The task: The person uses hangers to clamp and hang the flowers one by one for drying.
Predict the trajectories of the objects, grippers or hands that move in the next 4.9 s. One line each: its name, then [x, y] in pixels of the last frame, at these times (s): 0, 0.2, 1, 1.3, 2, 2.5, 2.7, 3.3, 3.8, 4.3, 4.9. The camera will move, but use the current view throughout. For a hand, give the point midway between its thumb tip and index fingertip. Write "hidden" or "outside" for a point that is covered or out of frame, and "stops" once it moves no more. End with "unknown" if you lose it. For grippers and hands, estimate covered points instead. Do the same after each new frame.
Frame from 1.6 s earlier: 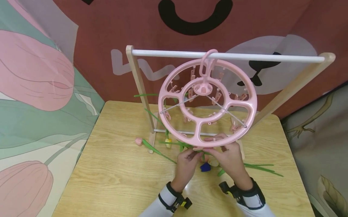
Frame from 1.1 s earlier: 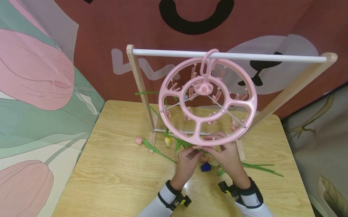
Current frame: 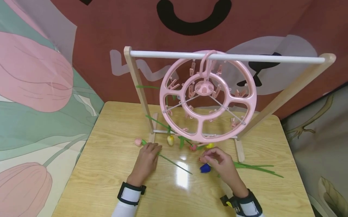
pale pink tulip: [158, 153] [158, 154] [164, 156] [171, 159] [186, 166] [183, 160] [183, 157] [186, 153] [188, 152] [190, 155] [191, 157]
left hand: [161, 152] [157, 153] [162, 157] [170, 159] [189, 168] [192, 165] [194, 162] [195, 156] [198, 156] [201, 159] [202, 158]
right hand: [207, 157] [201, 161] [195, 167] [203, 166] [194, 170] [198, 171] [199, 170] [243, 130] [235, 124] [233, 131] [219, 144]

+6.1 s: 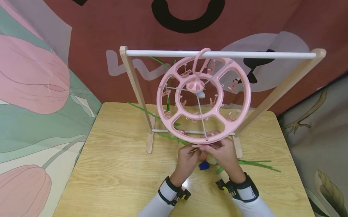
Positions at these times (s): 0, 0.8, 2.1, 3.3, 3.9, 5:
pale pink tulip: [185, 143] [195, 149] [207, 150] stops
white tulip: [215, 161] [215, 161] [215, 161] [239, 158] [234, 153] [214, 156]
left hand: [205, 146] [195, 145] [209, 163] [229, 161] [216, 156] [216, 157]
right hand: [204, 142] [214, 141] [240, 161] [242, 158] [234, 159] [239, 112]

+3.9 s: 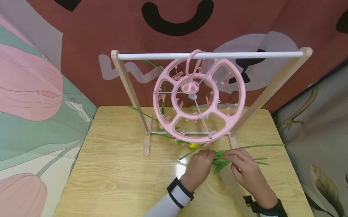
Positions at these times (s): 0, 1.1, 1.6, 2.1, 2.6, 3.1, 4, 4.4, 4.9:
pink round clip hanger: [198, 99] [198, 99] [199, 99] [195, 101] [192, 101] [189, 101] [190, 100] [194, 100] [194, 101]
white tulip: [223, 153] [206, 156] [201, 157] [196, 155] [191, 151] [189, 148] [177, 145] [180, 147] [184, 151]
left hand: [213, 156] [212, 157] [210, 157] [208, 154] [205, 151] [204, 152] [201, 148] [200, 144] [200, 143]
right hand: [229, 158] [233, 111] [232, 117] [224, 129] [214, 138] [203, 145] [198, 145] [202, 141] [246, 102]

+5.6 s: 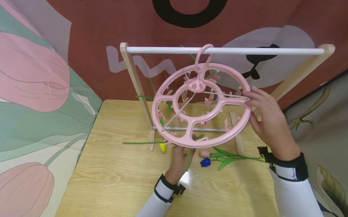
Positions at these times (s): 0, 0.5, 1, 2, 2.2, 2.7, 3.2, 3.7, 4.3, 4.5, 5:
white tulip: [190, 149] [172, 144] [165, 133] [165, 131] [164, 136] [175, 134] stops
blue tulip: [223, 160] [223, 160] [223, 160] [223, 160] [223, 160] [223, 160] [223, 160] [227, 161] [225, 157] [223, 155] [215, 149]
left hand: [197, 141] [185, 137] [177, 135] [172, 130] [172, 131] [173, 140] [198, 163] [216, 159] [217, 159] [214, 158] [206, 151]
right hand: [247, 106] [234, 125] [224, 127] [249, 138] [251, 143] [243, 158] [240, 161] [239, 160] [234, 155] [228, 153] [232, 160]

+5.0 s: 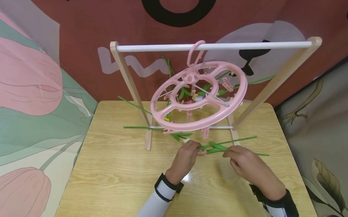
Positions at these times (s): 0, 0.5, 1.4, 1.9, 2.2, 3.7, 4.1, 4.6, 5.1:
blue tulip: [209, 146] [197, 146] [188, 141] [189, 136] [186, 137] [202, 134] stops
left hand: [202, 149] [195, 145] [197, 144] [197, 137] [195, 136] [185, 142] [184, 147] [193, 152] [207, 156]
right hand: [228, 156] [218, 128] [204, 128] [203, 130] [201, 135] [220, 131] [228, 140] [244, 144] [247, 154]

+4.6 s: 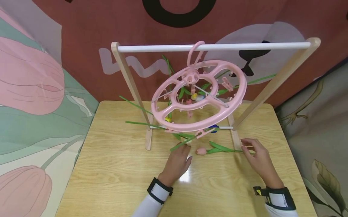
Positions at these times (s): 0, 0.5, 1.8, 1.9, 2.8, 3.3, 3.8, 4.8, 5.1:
pink round clip hanger: [197, 95] [197, 95] [197, 95] [197, 95] [197, 95] [198, 95] [197, 97] [186, 98] [185, 98]
peach pink tulip: [219, 150] [219, 150] [218, 149] [216, 149] [206, 145] [197, 143] [198, 144] [197, 141] [197, 139]
left hand: [193, 153] [207, 156] [208, 152] [207, 152] [207, 147] [206, 148] [211, 149] [210, 140] [209, 138]
right hand: [244, 144] [247, 154] [233, 148] [230, 150] [242, 110] [233, 104] [231, 113] [212, 135] [210, 137]

